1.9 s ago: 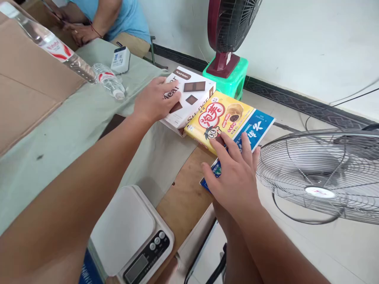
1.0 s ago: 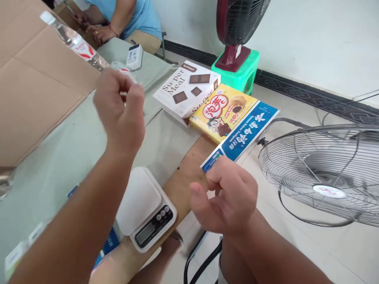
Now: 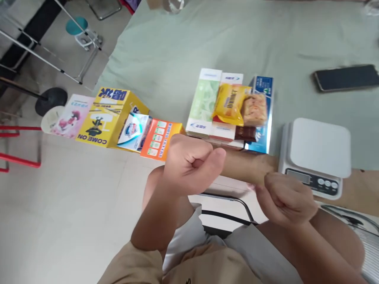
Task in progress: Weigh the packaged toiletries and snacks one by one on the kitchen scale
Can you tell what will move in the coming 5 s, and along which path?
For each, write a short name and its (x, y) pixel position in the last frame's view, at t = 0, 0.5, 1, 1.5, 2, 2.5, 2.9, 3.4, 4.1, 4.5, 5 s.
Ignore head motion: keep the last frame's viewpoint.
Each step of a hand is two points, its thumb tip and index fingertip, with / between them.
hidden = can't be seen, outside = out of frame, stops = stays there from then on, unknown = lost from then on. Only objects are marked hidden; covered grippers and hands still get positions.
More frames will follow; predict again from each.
orange soap pack: (161, 140) (167, 150) (166, 148) (217, 184) outside (374, 137) (365, 139) outside outside outside outside
left hand: (222, 149)/(188, 171) (135, 121)/(142, 144) (123, 116)/(131, 139) (181, 199)/(198, 155) (352, 191)/(376, 133) (342, 162)/(337, 120) (352, 174)/(356, 120) outside outside outside outside
right hand: (256, 182)/(286, 213) (155, 160)/(155, 128) (161, 159)/(154, 131) (218, 206)/(213, 191) (366, 156)/outside outside outside outside outside outside outside

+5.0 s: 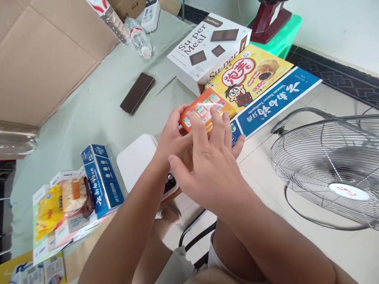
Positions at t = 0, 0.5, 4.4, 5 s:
orange soap pack: (207, 110) (205, 113) (212, 118) (212, 118)
yellow COME ON box: (13, 268) (13, 268) (13, 268) (135, 172)
left hand: (211, 127)/(194, 109) (209, 124)/(193, 108) (42, 255)/(56, 233) (100, 209)/(103, 181)
right hand: (174, 158)/(182, 121) (205, 123)/(228, 93) (121, 153)/(124, 139) (132, 167)/(135, 156)

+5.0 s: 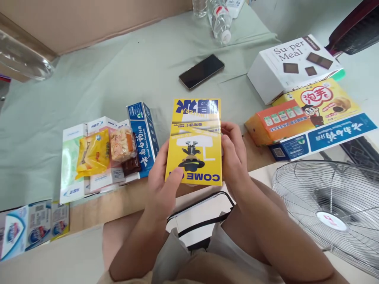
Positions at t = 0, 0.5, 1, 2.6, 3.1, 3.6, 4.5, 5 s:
yellow COME ON box: (195, 142) (226, 126) (229, 71) (254, 83) stops
white and blue Safeguard soap box: (25, 229) (25, 229) (25, 229) (25, 229) (25, 229) (31, 237) (176, 177) (203, 147)
left hand: (182, 163)/(177, 139) (217, 142)/(198, 116) (243, 40)/(213, 53) (200, 157)/(167, 174) (24, 268)/outside outside (152, 229)/(157, 188) (196, 167)/(189, 148)
right hand: (221, 135)/(215, 127) (253, 135)/(248, 114) (268, 124)/(275, 99) (213, 160)/(233, 178) (123, 214)/(138, 239) (38, 266)/(16, 235) (166, 204)/(174, 174) (206, 171)/(207, 146)

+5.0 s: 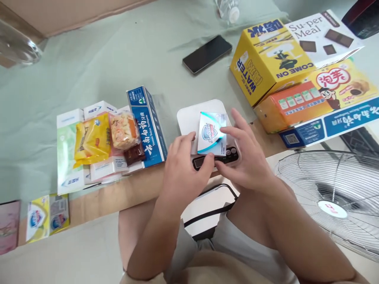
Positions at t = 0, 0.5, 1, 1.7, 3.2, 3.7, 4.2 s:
white and blue Safeguard soap box: (212, 133) (243, 133) (260, 131) (260, 135) (282, 143) (281, 140) (280, 146)
left hand: (206, 153)/(196, 134) (250, 172)/(238, 140) (281, 181)/(257, 143) (268, 166)/(250, 135) (281, 176)/(264, 150) (279, 174)/(263, 148) (256, 183)/(252, 197)
right hand: (216, 158)/(218, 129) (245, 146)/(244, 132) (257, 148)/(258, 132) (269, 161)/(256, 145) (284, 161)/(275, 162) (282, 160)/(273, 159) (251, 194)/(268, 210)

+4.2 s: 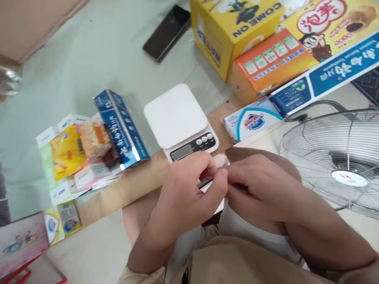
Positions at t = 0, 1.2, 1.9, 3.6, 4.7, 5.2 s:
yellow Safeguard soap box: (62, 222) (66, 230) (185, 119) (254, 126) (259, 114) (264, 117)
left hand: (219, 171)/(211, 187) outside/(33, 240) (154, 191)/(146, 167) (246, 146)/(250, 115) (257, 135)/(254, 98) (142, 170)/(150, 166)
right hand: (222, 182)/(243, 196) (70, 251)/(51, 234) (162, 147)/(166, 114) unknown

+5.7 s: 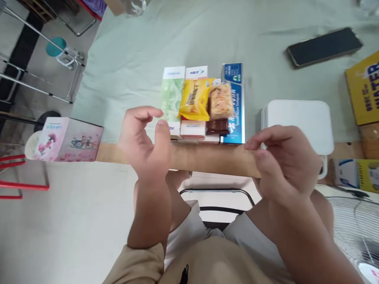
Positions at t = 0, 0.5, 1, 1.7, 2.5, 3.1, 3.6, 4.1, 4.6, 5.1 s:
light green toothpaste box: (172, 100) (168, 104) (85, 75) (324, 103) (363, 92) outside (371, 105) (366, 112) outside outside
left hand: (159, 119)/(164, 114) (160, 121)/(164, 113) (111, 124)/(106, 99) (318, 151)/(300, 117) unknown
right hand: (249, 149)/(247, 143) (177, 169)/(170, 157) (204, 170)/(199, 155) (313, 148)/(320, 122) outside unknown

